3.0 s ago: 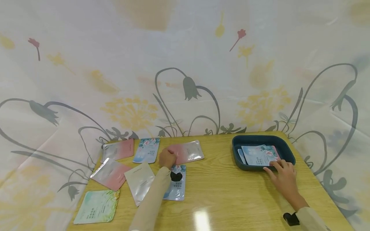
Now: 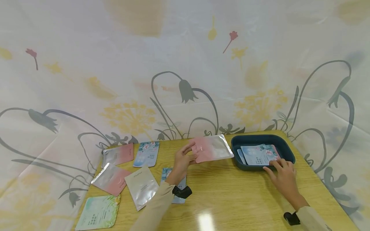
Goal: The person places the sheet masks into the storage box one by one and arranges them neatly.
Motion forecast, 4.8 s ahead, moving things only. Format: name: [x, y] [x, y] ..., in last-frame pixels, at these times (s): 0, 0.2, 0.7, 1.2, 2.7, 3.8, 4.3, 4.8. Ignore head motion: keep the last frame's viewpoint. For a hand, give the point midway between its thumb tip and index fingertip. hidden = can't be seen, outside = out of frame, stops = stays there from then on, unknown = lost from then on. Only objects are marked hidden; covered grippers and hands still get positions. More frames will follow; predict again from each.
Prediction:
pink and silver sheet mask packet: [212, 148] [218, 148] [231, 148] [244, 148] [258, 153] stops
left hand: [198, 148] [203, 148] [218, 145] [231, 144] [250, 150] [251, 157] [241, 163] [225, 166]

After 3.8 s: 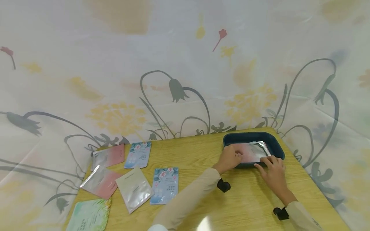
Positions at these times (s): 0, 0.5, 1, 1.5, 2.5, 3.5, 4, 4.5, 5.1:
cream and silver sheet mask packet: [135, 189] [135, 189] [135, 189] [135, 189] [135, 189] [135, 189] [135, 188] [137, 189] [142, 191]
left hand: [243, 155] [232, 161] [217, 164] [204, 170] [162, 172] [135, 169] [138, 174] stops

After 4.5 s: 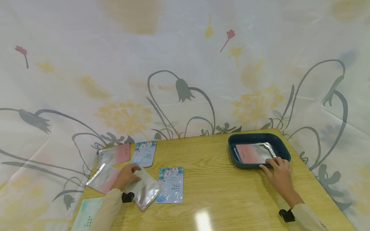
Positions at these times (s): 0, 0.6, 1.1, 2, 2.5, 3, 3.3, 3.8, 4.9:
cream and silver sheet mask packet: [142, 188] [147, 190] [160, 194] [175, 174] [188, 161] [197, 154] [203, 150] [216, 148] [244, 146]
left hand: [143, 174] [142, 175] [152, 183] [164, 168] [174, 158] [184, 152] [190, 148] [203, 146] [232, 142]

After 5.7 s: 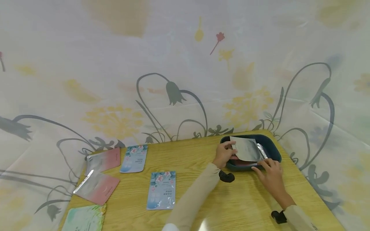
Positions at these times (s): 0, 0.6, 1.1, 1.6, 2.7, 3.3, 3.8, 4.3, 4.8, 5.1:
left hand: [238, 146] [239, 151] [237, 152] [234, 153] [205, 166] [189, 169] [177, 170] [169, 170] [168, 174] [169, 178]

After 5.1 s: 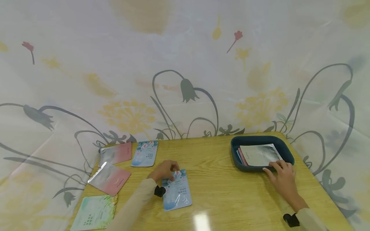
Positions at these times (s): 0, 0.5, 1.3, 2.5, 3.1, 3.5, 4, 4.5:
blue floral sheet mask packet: [176, 189] [180, 191] [187, 181] [207, 166] [221, 153] [231, 150] [246, 146] [255, 146]
left hand: [179, 175] [176, 177] [182, 172] [196, 159] [210, 149] [222, 146] [237, 141] [250, 142]

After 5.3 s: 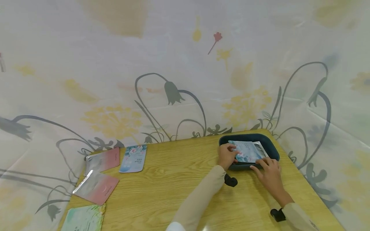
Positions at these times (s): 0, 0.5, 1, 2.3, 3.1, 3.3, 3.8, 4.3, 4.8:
left hand: [240, 149] [241, 153] [242, 152] [180, 157] [149, 160] [143, 161] [131, 165] [127, 166] [131, 165]

